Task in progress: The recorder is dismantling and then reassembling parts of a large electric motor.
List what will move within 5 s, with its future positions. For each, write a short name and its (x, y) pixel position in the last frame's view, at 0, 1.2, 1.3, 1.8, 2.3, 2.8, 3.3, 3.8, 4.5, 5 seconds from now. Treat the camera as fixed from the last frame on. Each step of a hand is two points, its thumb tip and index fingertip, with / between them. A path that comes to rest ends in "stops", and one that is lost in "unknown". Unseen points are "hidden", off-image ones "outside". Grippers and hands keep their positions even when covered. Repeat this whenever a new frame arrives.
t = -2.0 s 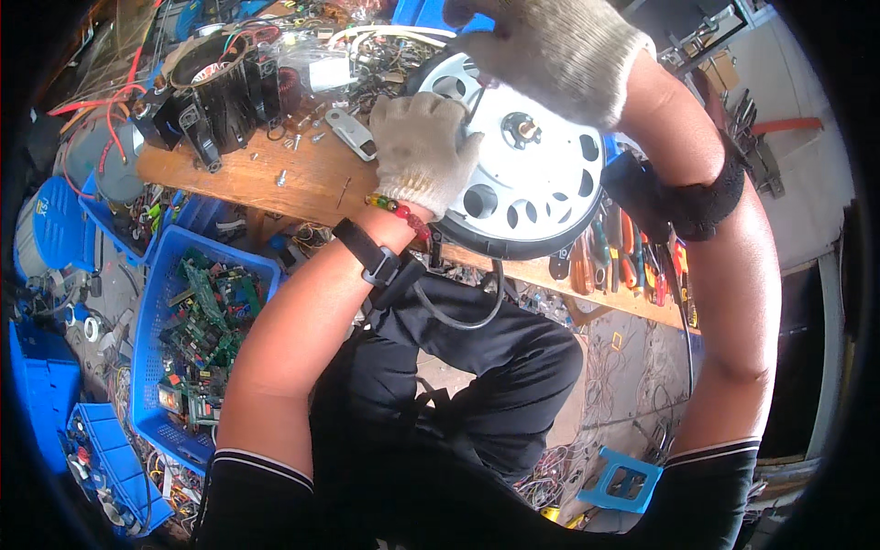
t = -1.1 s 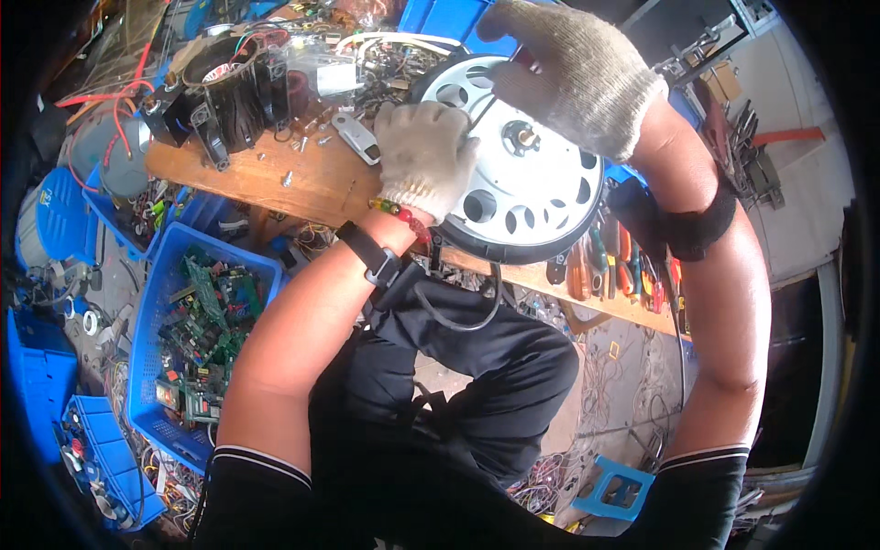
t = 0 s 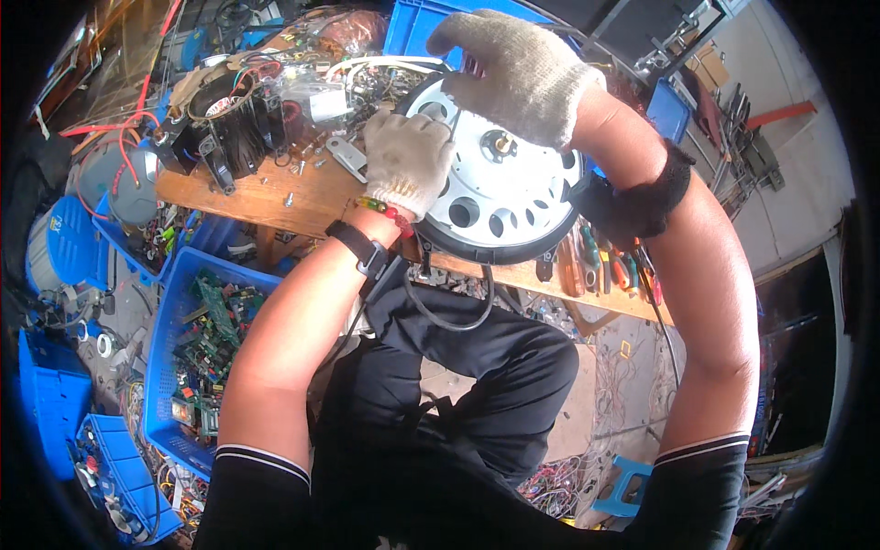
long-shafted screwdriver: (459, 113) (561, 166) (560, 166) (556, 166) (557, 169) (558, 169) (548, 170) (553, 169) (589, 93) (563, 100)
left hand: (451, 144)/(439, 140) (442, 144)/(437, 134) (434, 144)/(432, 133) (429, 142)/(420, 132) (440, 138)/(426, 130) (434, 136)/(427, 127) (424, 121)/(411, 113) (318, 178)/(306, 165) (491, 141)/(478, 79) (520, 170)/(516, 106)
right hand: (444, 74)/(437, 50) (584, 124)/(578, 120) (582, 125)/(573, 126) (581, 125)/(571, 117) (579, 135)/(567, 125) (578, 128)/(576, 127) (567, 130)/(560, 125) (573, 136)/(579, 119) (616, 65)/(621, 72) (572, 71)/(581, 71)

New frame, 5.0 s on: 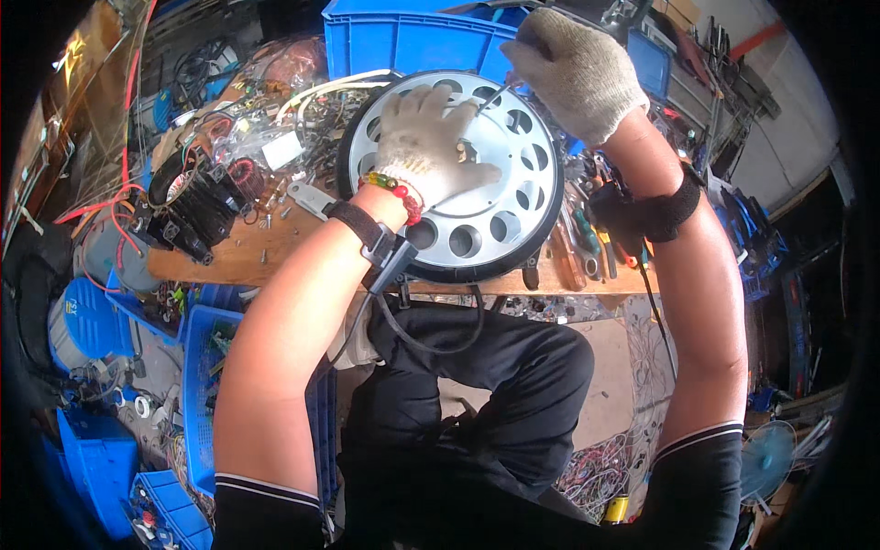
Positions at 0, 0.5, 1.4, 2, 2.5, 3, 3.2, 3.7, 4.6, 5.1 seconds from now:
long-shafted screwdriver: (507, 85) (501, 89) (499, 87) (491, 94) (488, 85) (495, 78) (498, 76) (499, 76) (492, 88) (495, 82)
right hand: (506, 50)/(521, 46) (501, 55)/(518, 50) (512, 45)/(530, 46) (477, 52)/(479, 44) (475, 49)/(478, 34) (477, 30)/(495, 27) (496, 40)/(503, 29) (479, 43)/(505, 43) (484, 63)/(471, 42) (475, 55)/(479, 44)

